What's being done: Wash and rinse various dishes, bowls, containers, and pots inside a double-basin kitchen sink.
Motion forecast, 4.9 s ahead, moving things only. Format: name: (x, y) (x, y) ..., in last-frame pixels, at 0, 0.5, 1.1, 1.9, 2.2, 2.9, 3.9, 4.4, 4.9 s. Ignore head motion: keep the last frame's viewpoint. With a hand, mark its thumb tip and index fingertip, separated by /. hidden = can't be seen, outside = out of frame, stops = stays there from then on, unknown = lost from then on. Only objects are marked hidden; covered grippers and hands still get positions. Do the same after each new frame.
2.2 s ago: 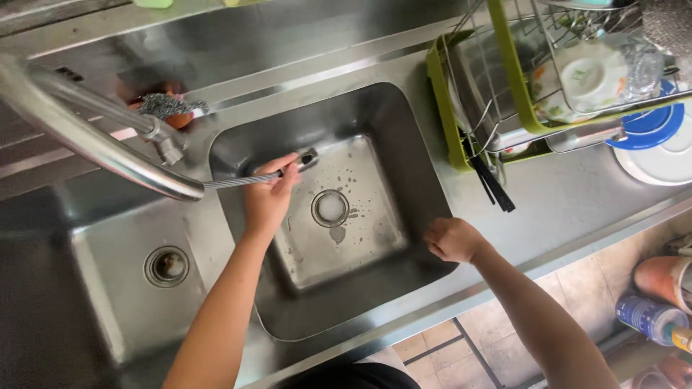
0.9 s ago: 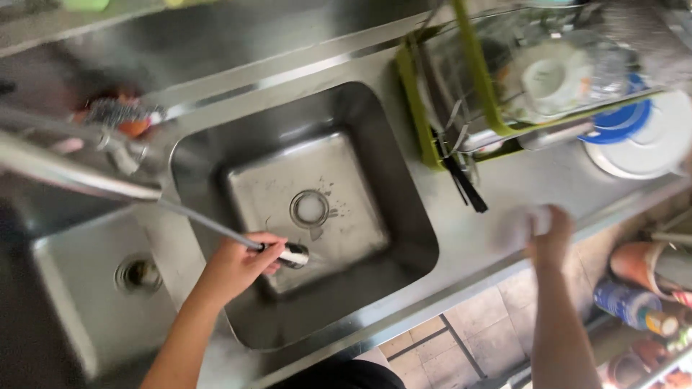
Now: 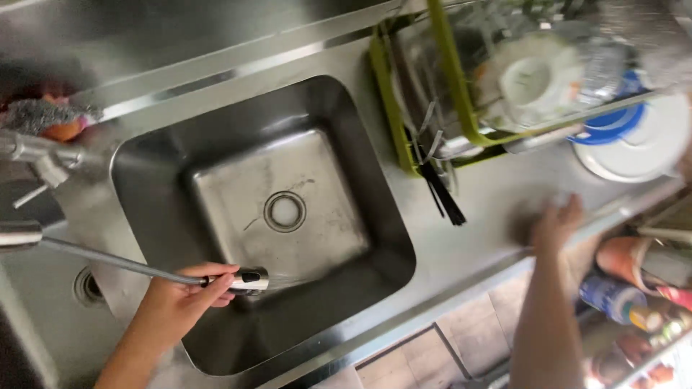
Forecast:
pull-out faucet spray head: (247, 281) (253, 288) (159, 210) (292, 194) (284, 259) (208, 246) (201, 258) (204, 277) (225, 267)
left hand: (227, 281)/(236, 270) (236, 292)/(243, 280) (166, 209)/(162, 200) (276, 186)/(281, 178) (275, 246)/(280, 240) (206, 244)/(208, 236) (193, 262)/(195, 249) (198, 272)/(198, 263) (218, 269)/(220, 258)
right hand: (544, 200)/(566, 193) (329, 275)/(325, 251) (367, 232)/(374, 231) (370, 233)/(379, 235) stops

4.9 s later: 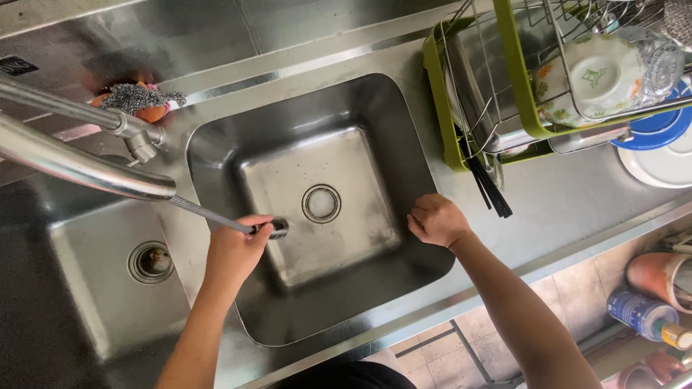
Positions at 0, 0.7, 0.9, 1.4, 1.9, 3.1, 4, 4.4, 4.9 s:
pull-out faucet spray head: (275, 228) (257, 215) (264, 208) (269, 202) (265, 205) (225, 155) (276, 233) (226, 165) (304, 202)
left hand: (269, 228)/(270, 220) (254, 220)/(249, 209) (259, 217)/(257, 204) (265, 216)/(263, 202) (262, 218)/(260, 203) (219, 164)/(216, 153) (262, 235)/(265, 220) (227, 170)/(225, 159) (298, 200)/(302, 193)
right hand: (410, 215)/(419, 219) (339, 212)/(338, 210) (313, 208)/(313, 206) (298, 211)/(308, 210) (297, 210)/(305, 210) (306, 197)/(310, 201) (316, 193)/(314, 210) (323, 229)/(345, 248) (345, 233)/(356, 244)

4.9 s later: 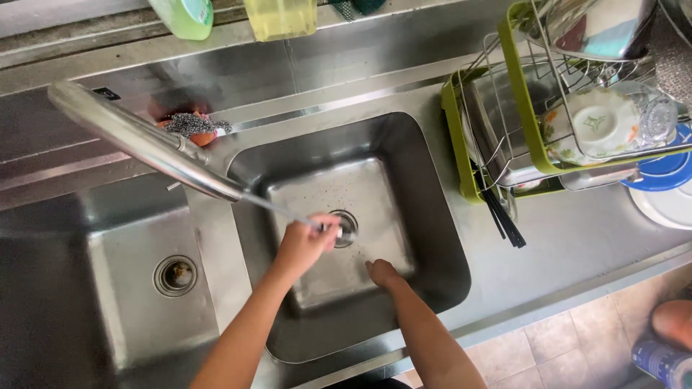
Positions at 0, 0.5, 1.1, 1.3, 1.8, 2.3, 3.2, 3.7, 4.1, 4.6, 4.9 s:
pull-out faucet spray head: (339, 230) (331, 252) (327, 176) (314, 175) (286, 241) (309, 238) (308, 235) (309, 230) (308, 228) (305, 230) (299, 228)
left hand: (335, 228)/(338, 222) (327, 249)/(329, 241) (327, 180)/(325, 168) (316, 179)/(312, 169) (289, 235)/(285, 228) (307, 241)/(306, 229) (305, 234)/(305, 221) (307, 232)/(306, 220) (306, 231)/(305, 218) (304, 232)/(302, 219) (300, 227)/(294, 215)
right hand: (365, 263)/(375, 274) (357, 273)/(366, 278) (357, 273)/(366, 279) (357, 273)/(368, 279) (347, 268)/(353, 266) (337, 246)/(338, 243) (344, 247)/(343, 241) (342, 247)/(341, 242) (342, 247)/(341, 243) (342, 248)/(339, 240) (343, 246)/(342, 237)

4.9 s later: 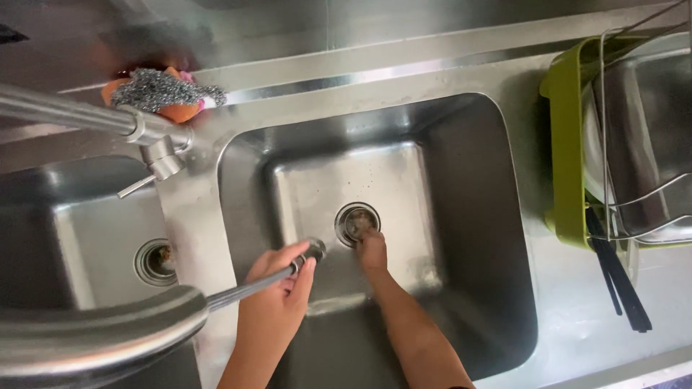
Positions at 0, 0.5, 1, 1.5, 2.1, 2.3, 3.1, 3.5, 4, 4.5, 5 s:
pull-out faucet spray head: (310, 254) (302, 241) (295, 227) (295, 227) (295, 227) (295, 227) (295, 227) (295, 227) (295, 227) (293, 226) (156, 311)
metal drain strainer basket: (159, 261) (159, 261) (180, 258) (129, 272) (375, 228) (361, 225) (360, 231) (398, 275) (165, 277) (189, 266) (189, 266)
left hand: (312, 263)/(305, 243) (164, 320)/(161, 314) (190, 286)/(187, 267) (140, 312)/(141, 296) (359, 230)/(362, 233) (350, 224)/(351, 227) (350, 218)/(352, 220) (378, 293)/(378, 294) (173, 285)/(173, 282) (197, 283)/(196, 271) (164, 285)/(172, 273)
right hand: (360, 245)/(359, 234) (366, 241)/(365, 235) (370, 250)/(374, 243) (358, 253)/(364, 234) (500, 251)/(514, 249) (497, 245)/(515, 252) (500, 244)/(515, 253) (492, 244)/(495, 242) (315, 262)/(326, 216) (284, 250)/(293, 213) (144, 337)/(155, 295)

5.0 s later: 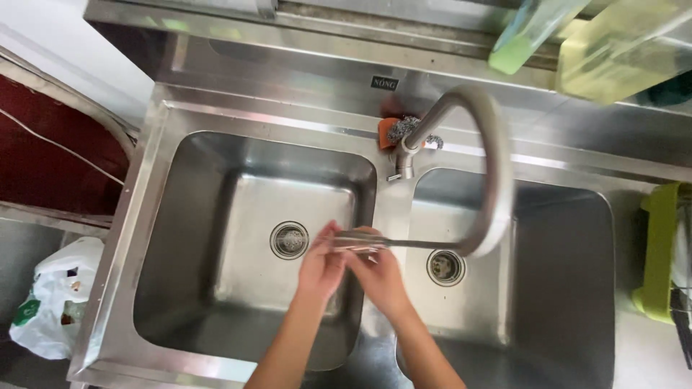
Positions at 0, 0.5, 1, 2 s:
pull-out faucet spray head: (355, 241) (315, 219) (330, 221) (466, 280)
left hand: (328, 233)/(335, 227) (337, 232)/(339, 196) (348, 223)/(340, 221) (452, 280)/(452, 270)
right hand: (346, 254)/(353, 231) (298, 236)/(308, 212) (321, 251)/(326, 227) (423, 259)/(418, 253)

